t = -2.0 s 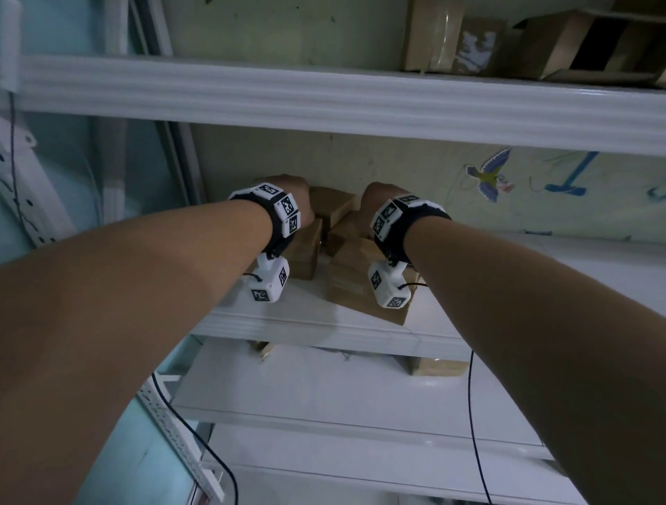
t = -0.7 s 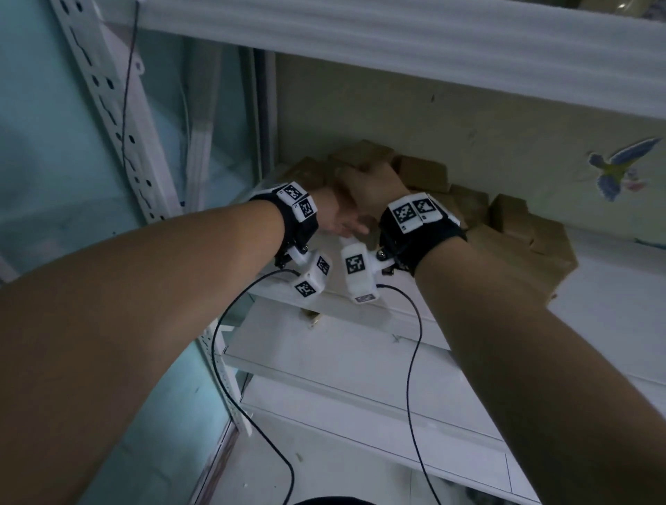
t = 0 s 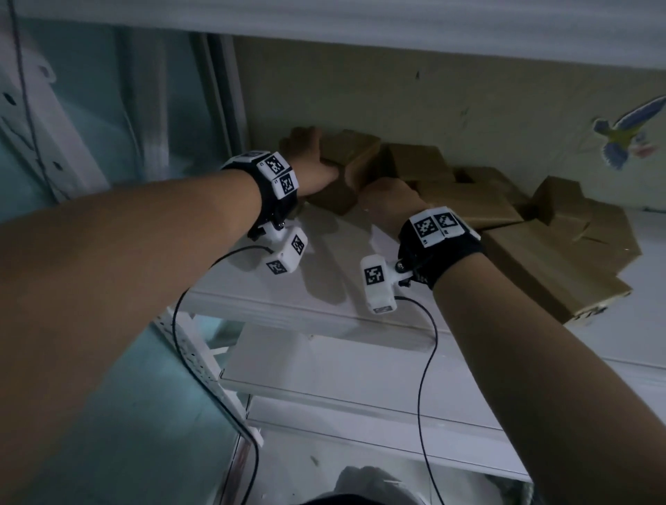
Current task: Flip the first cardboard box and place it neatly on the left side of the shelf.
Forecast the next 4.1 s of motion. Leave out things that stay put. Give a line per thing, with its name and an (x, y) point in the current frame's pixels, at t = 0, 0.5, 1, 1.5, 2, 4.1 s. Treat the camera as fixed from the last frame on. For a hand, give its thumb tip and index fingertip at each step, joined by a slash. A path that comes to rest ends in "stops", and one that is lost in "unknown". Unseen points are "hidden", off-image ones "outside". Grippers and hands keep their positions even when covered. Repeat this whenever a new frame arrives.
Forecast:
small slim cardboard box: (287, 177) (293, 177) (298, 178) (297, 165) (322, 146) hidden
taped cardboard box with blue-marked label: (349, 167) (408, 173) stops
left hand: (340, 172)/(326, 149) (379, 172)/(375, 171) (308, 205)/(289, 178) (307, 188)/(287, 183) (292, 121)/(316, 175) unknown
right hand: (355, 196)/(355, 209) (366, 206)/(362, 206) (345, 187)/(373, 188) (310, 169)/(307, 174) (326, 155)/(339, 162) unknown

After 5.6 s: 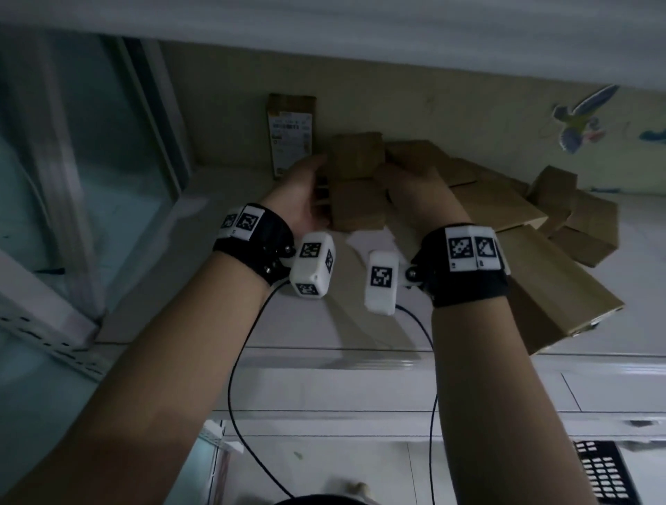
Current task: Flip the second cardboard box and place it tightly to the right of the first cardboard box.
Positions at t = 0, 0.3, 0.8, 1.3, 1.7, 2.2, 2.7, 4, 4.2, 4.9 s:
taped cardboard box with blue-marked label: (356, 180) (339, 201) (335, 192) (347, 200) (312, 188) (334, 212) (350, 195) (300, 197) (314, 185) (348, 183)
left hand: (336, 157)/(356, 179) (312, 186)/(326, 196) (296, 210)/(303, 192) (300, 184)/(318, 187) (327, 183)/(313, 172) (326, 233)/(315, 176) (307, 186)/(312, 161) (239, 169)/(271, 184) (265, 173)/(282, 184) (322, 191)/(299, 179)
right hand: (374, 156)/(364, 170) (371, 202)/(366, 190) (372, 169)/(356, 208) (344, 213)/(384, 204) (374, 197)/(358, 197) (386, 181)/(364, 188) (377, 196)/(352, 199) (426, 198)/(368, 203) (416, 192)/(388, 188) (396, 166)/(372, 165)

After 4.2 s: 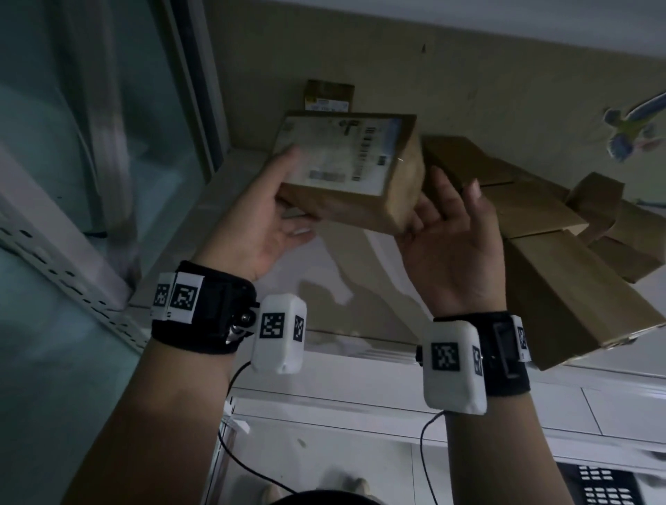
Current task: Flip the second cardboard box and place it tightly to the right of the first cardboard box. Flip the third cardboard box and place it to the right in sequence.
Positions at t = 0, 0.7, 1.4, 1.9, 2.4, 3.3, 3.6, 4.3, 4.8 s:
taped cardboard box with blue-marked label: (349, 170) (384, 170) (370, 161) (371, 141) (374, 133) (383, 130) stops
cardboard box with yellow-marked label: (463, 161) (463, 161) (463, 161) (463, 161) (463, 161) (440, 150) (450, 156) (572, 183) (586, 183)
medium plain cardboard box: (536, 209) (536, 209) (536, 209) (536, 209) (536, 209) (536, 209) (536, 209) (644, 216) (642, 225)
left hand: (302, 155)/(316, 168) (358, 175)/(334, 164) (377, 73)/(336, 84) (352, 65)/(322, 93) (374, 120)/(356, 114) (438, 66)/(378, 99) (428, 144)/(418, 163) (491, 135)/(477, 149) (491, 157)/(475, 166)
right hand: (455, 182)/(423, 178) (438, 153)/(409, 154) (361, 165)/(410, 115) (364, 157)/(406, 99) (365, 151)/(394, 138) (392, 183)/(421, 171) (419, 202)/(417, 191) (561, 210)/(560, 216) (517, 205)/(519, 183)

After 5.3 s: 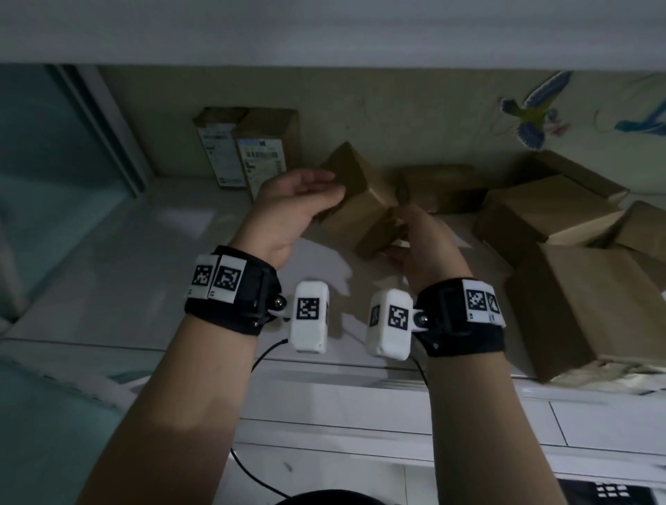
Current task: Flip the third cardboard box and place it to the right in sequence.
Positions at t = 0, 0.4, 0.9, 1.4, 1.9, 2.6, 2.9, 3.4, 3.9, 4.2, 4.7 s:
cardboard box with yellow-marked label: (357, 200) (375, 216) (382, 195) (417, 179) (351, 167) (337, 198) (341, 191) (356, 201) (346, 180) (346, 190) (333, 173)
left hand: (341, 198)/(336, 182) (364, 220)/(356, 175) (328, 181)/(302, 164) (348, 156)/(352, 147) (283, 173)/(294, 157) (305, 163)/(306, 163) (299, 164)/(315, 177) (313, 190)/(323, 180) (311, 141)/(307, 175) (307, 164)/(314, 178) (294, 115)/(282, 135)
right hand: (393, 213)/(384, 215) (387, 189)/(385, 209) (451, 195)/(383, 210) (441, 192)/(399, 190) (407, 184)/(387, 168) (378, 171)/(328, 191) (376, 171)/(333, 191) (373, 216)/(380, 178) (400, 141)/(371, 148) (365, 163)/(362, 170) (351, 156)/(335, 171)

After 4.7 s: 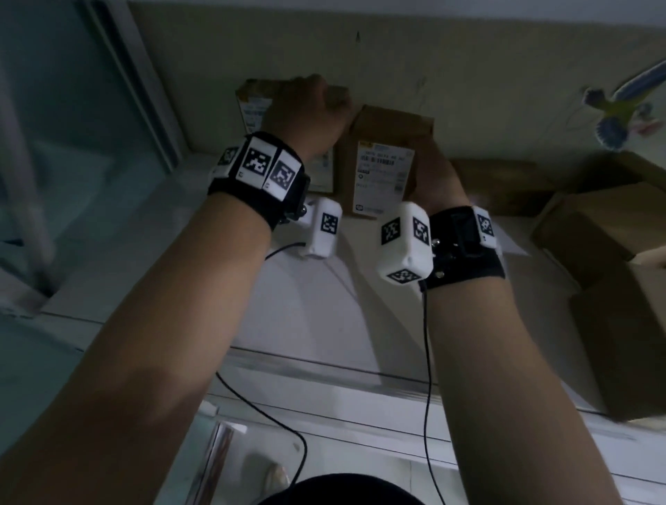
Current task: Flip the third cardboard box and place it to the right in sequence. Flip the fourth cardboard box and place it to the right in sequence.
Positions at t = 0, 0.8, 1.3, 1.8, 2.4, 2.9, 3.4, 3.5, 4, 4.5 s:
cardboard box with yellow-marked label: (385, 161) (374, 136) (381, 135) stops
flat cardboard box with white label: (502, 186) (502, 186) (502, 186) (502, 186) (496, 188) (487, 185) (500, 164) (493, 171) (506, 134) (511, 137)
left hand: (352, 93)/(334, 116) (322, 115)/(323, 119) (328, 122)/(322, 115) (374, 100)/(367, 107) (469, 161)/(467, 170) (480, 158)/(486, 170) (468, 149)/(474, 148) (471, 149)/(478, 140) (463, 145)/(460, 115) (539, 156)/(497, 134)
right hand: (409, 145)/(389, 160) (398, 111)/(367, 132) (401, 147)/(398, 144) (470, 181)/(474, 186) (517, 208)/(527, 200) (555, 185)/(560, 181) (576, 199)/(557, 196) (570, 198)/(568, 187) (573, 188)/(594, 153) (568, 179)/(576, 159)

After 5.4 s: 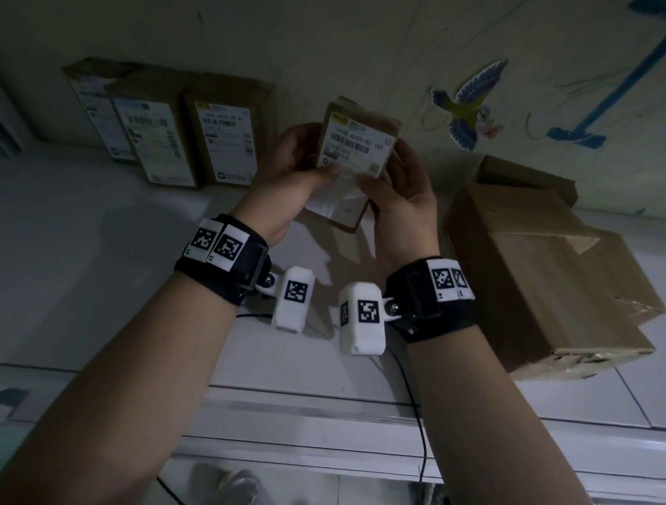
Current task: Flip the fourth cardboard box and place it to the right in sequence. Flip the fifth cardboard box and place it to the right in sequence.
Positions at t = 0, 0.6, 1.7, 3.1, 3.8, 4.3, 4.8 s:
flat cardboard box with white label: (352, 163) (306, 136) (299, 136) (305, 139) stops
large cardboard box with torn tape: (557, 302) (557, 302) (557, 302) (557, 302) (575, 326) (505, 238) (402, 220)
left hand: (335, 172)/(327, 139) (225, 109)/(228, 95) (207, 124)/(219, 119) (435, 181)/(458, 193) (493, 263)/(488, 274) (424, 207)/(449, 212) (338, 210)/(362, 176)
right hand: (358, 188)/(386, 157) (313, 141)/(341, 113) (304, 143)/(324, 135) (540, 204)/(524, 199) outside/(664, 259) (571, 246)/(581, 210) (480, 235)/(486, 198)

